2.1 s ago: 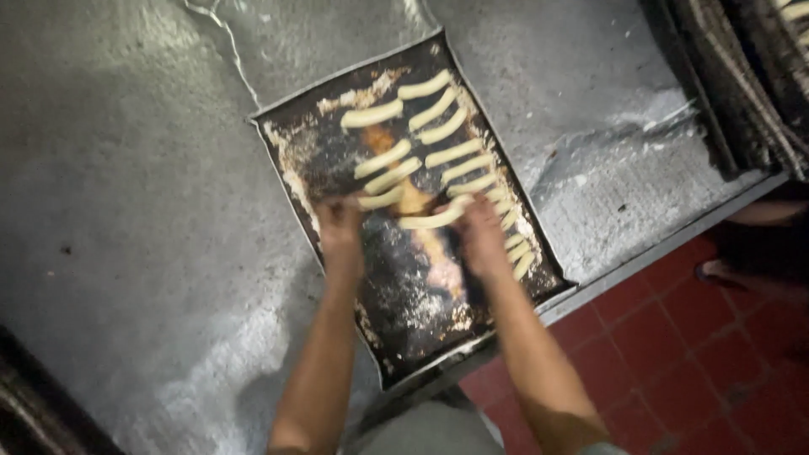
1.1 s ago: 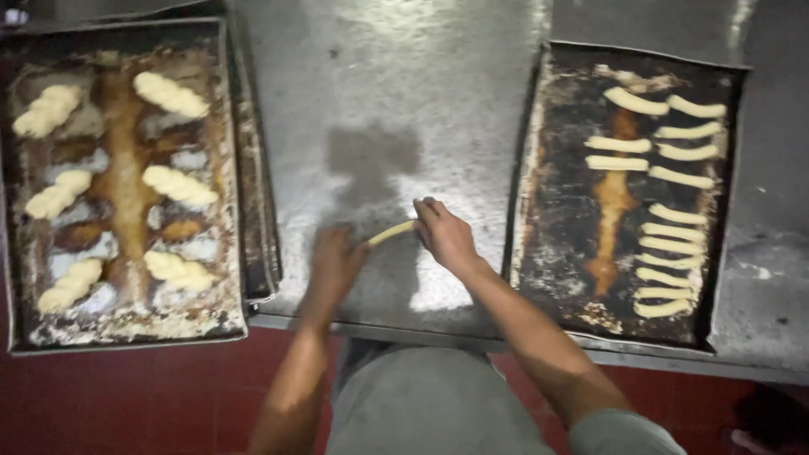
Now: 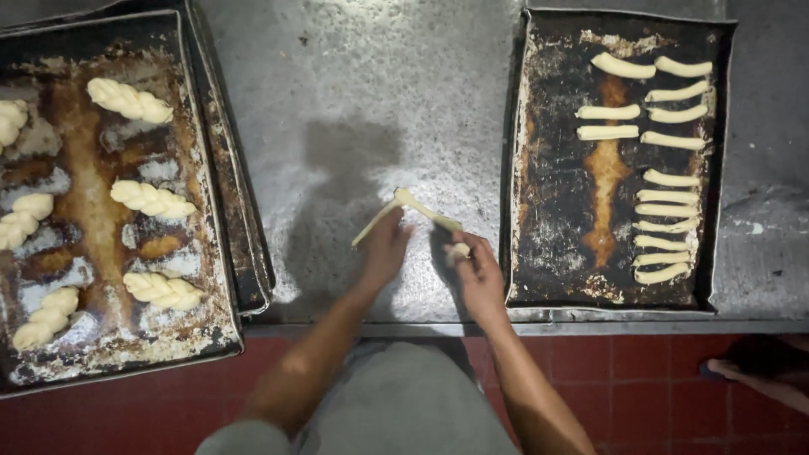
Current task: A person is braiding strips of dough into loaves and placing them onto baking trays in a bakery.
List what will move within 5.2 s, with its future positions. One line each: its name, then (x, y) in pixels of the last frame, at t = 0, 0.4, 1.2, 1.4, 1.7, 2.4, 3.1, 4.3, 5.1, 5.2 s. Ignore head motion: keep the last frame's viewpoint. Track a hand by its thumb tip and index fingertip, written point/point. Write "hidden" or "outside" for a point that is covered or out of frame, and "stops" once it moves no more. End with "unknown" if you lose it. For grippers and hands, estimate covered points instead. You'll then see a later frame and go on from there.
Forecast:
dough strips forming a braid: (407, 205) (418, 222) (401, 210) (402, 217) (397, 217) (402, 224) (401, 225) (547, 242) stops
dough strips forming a braid: (608, 131) (608, 131) (608, 131) (608, 131) (608, 131) (608, 131) (608, 131) (612, 130) (668, 104) (607, 129)
left hand: (410, 224)/(403, 212) (386, 207)/(384, 199) (373, 223)/(371, 219) (412, 240)/(404, 223) (393, 237)/(388, 223) (394, 262)/(400, 248) (385, 202)/(389, 193) (598, 122)/(577, 109) (670, 105)/(652, 89) (609, 135)/(592, 106)
right hand: (457, 257)/(456, 236) (443, 253)/(450, 246) (406, 279)/(420, 253) (413, 270)/(420, 253) (427, 236)/(431, 237) (405, 276)/(403, 258) (414, 248)/(417, 244) (628, 143)/(645, 128) (690, 108)/(698, 100) (629, 130)/(637, 107)

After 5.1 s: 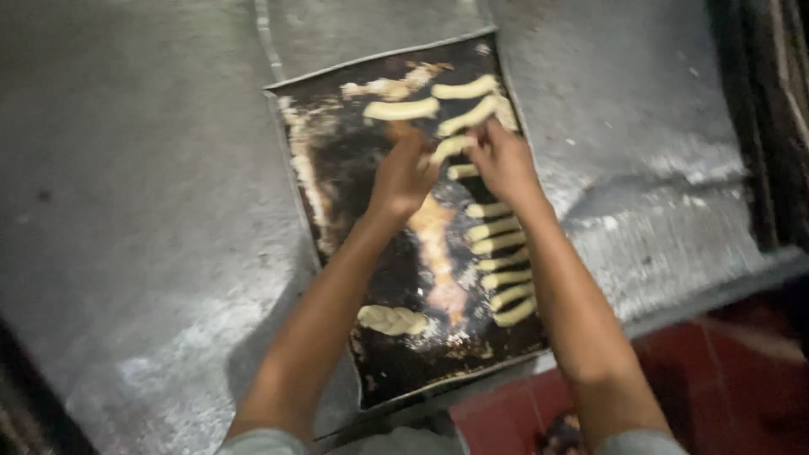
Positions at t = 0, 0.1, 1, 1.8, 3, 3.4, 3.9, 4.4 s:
dough strips forming a braid: (449, 149) (378, 209) (202, 379) (220, 361) (217, 367) (223, 360) (235, 356) (237, 360)
left hand: (443, 156)/(429, 138) (369, 225)/(350, 192) (189, 346)/(185, 344) (220, 340)/(200, 318) (199, 408)/(196, 397) (225, 409)/(214, 384) (219, 376)/(222, 367) (189, 369)/(186, 346)
right hand: (470, 148)/(475, 137) (406, 199)/(406, 172) (231, 409)/(249, 379) (240, 373)/(242, 355) (246, 394)/(253, 370) (224, 431)/(225, 405) (234, 408)/(247, 391) (244, 398)/(258, 354)

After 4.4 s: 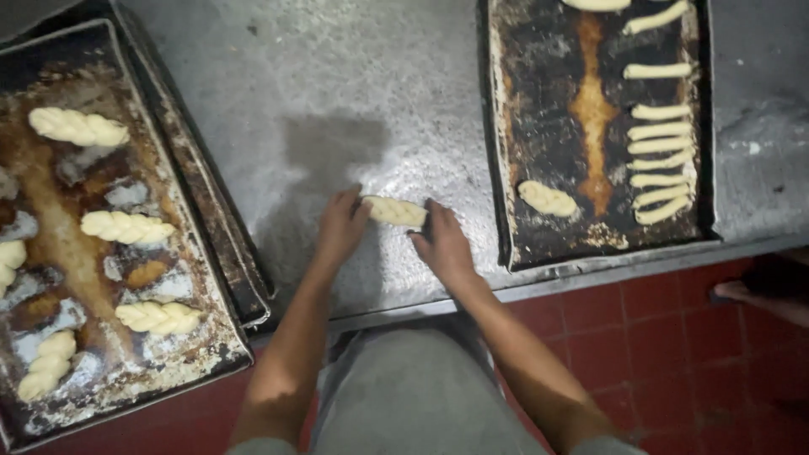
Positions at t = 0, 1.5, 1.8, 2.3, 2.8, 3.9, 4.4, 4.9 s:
dough strips forming a braid: (394, 211) (535, 128) stops
dough strips forming a braid: (597, 4) outside (597, 30) (353, 206) (400, 186) (390, 194) (396, 196) (381, 194)
left hand: (366, 203)/(358, 187) outside (559, 56)/(550, 37) (345, 254)/(334, 238) (378, 166)/(371, 166) (372, 206)/(368, 202) (380, 177)/(368, 158) (361, 215)/(361, 207)
right hand: (413, 236)/(429, 201) outside (603, 45)/(606, 43) (381, 210)/(370, 173) (423, 220)/(437, 188) (423, 232)/(430, 227) (435, 200)/(438, 192) (395, 262)/(408, 236)

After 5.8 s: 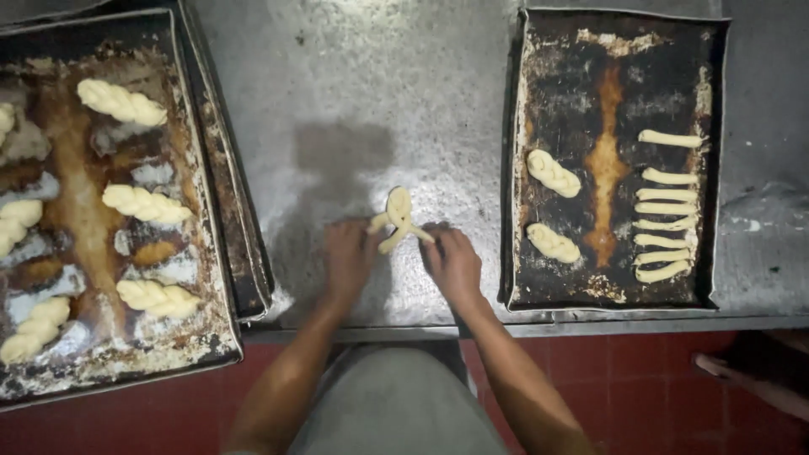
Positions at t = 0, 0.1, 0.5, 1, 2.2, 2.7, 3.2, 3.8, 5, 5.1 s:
dough strips forming a braid: (399, 216) (400, 215) (399, 215) (403, 221) (574, 79) stops
dough strips forming a braid: (670, 139) (670, 139) (670, 139) (670, 139) (670, 139) (792, 187) (671, 190) (526, 196) (430, 216) (435, 211)
left hand: (377, 234)/(370, 226) (411, 263)/(404, 242) (401, 277)/(413, 261) (393, 194)/(395, 186) (649, 122)/(642, 111) (708, 125)/(716, 100) (661, 205)/(644, 198) (426, 214)/(421, 213) (410, 192)/(408, 191) (417, 186)/(410, 184)
right hand: (423, 241)/(427, 237) (415, 257)/(417, 246) (422, 261)/(415, 249) (414, 248)/(421, 249) (710, 152)/(726, 147) outside (703, 209)/(703, 210) (540, 197)/(536, 190) (449, 240)/(455, 231) (451, 241)/(465, 218)

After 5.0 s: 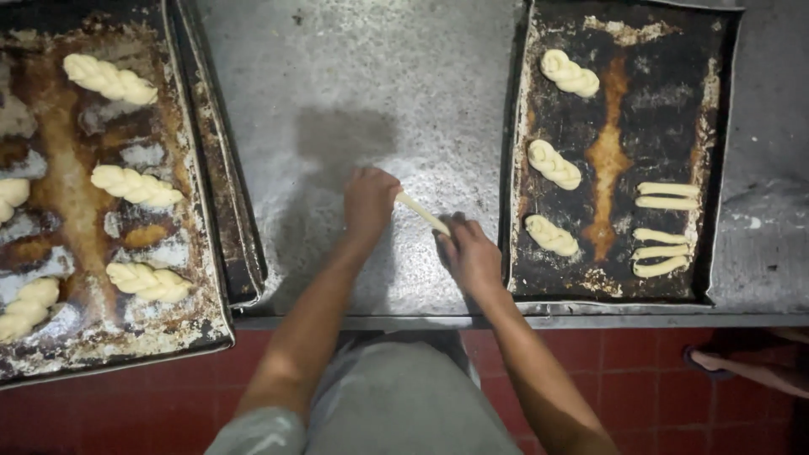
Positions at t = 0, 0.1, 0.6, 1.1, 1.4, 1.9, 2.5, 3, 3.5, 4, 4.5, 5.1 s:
dough strips forming a braid: (420, 211) (425, 206) (416, 214) (421, 213) (401, 212) (402, 210) (403, 214) (406, 215) (405, 216) (402, 229) (592, 149) (673, 78)
left hand: (399, 187)/(398, 185) (407, 181)/(400, 178) (373, 203)/(372, 194) (408, 171)/(391, 161) (373, 234)/(370, 225) (413, 232)/(402, 224) (371, 223)/(367, 206) (393, 257)/(397, 245) (406, 192)/(405, 174) (392, 218)/(389, 204) (573, 149)/(563, 136) (678, 126)/(669, 119)
right hand: (438, 237)/(444, 227) (440, 237)/(455, 214) (445, 246)/(450, 239) (453, 255)/(466, 235) (404, 274)/(423, 247) (418, 248)/(432, 233) (427, 238)/(431, 227) (402, 272)/(402, 251) (401, 248)/(414, 247) (406, 250)/(422, 226) (606, 158)/(618, 142) (745, 155)/(757, 144)

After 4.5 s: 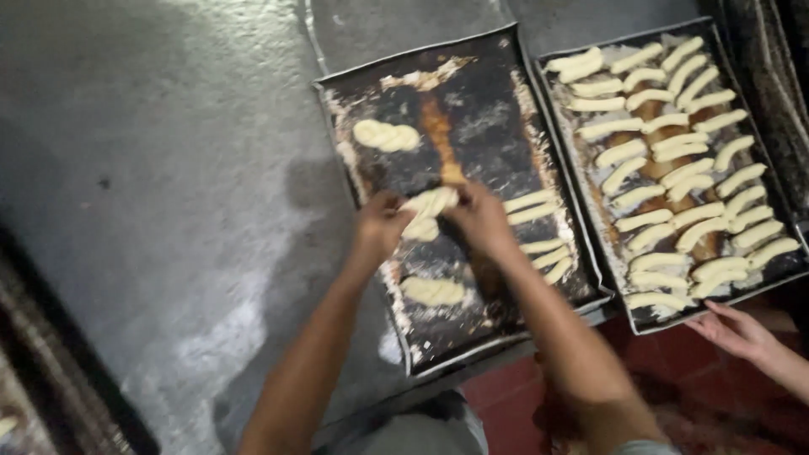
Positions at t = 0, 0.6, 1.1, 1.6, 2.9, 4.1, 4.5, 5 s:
dough strips forming a braid: (430, 203) (477, 111) stops
bunch of dough strips: (531, 207) (531, 207) (611, 235) (532, 245) (317, 325) (239, 343) (297, 324) (295, 335)
single dough strip: (541, 246) (541, 246) (541, 246) (531, 245) (471, 225) stops
left hand: (412, 211)/(402, 200) (496, 156)/(489, 150) (515, 180)/(508, 165) (520, 259)/(515, 251) (339, 313)/(337, 311) (236, 387)/(238, 374) (280, 312)/(270, 311) (261, 343)/(259, 332)
right hand: (443, 210)/(449, 190) (560, 164)/(567, 149) (638, 234)/(648, 232) (549, 243)/(555, 240) (639, 204)/(637, 208) (263, 404)/(261, 357) (329, 354)/(336, 328) (320, 367)/(331, 360)

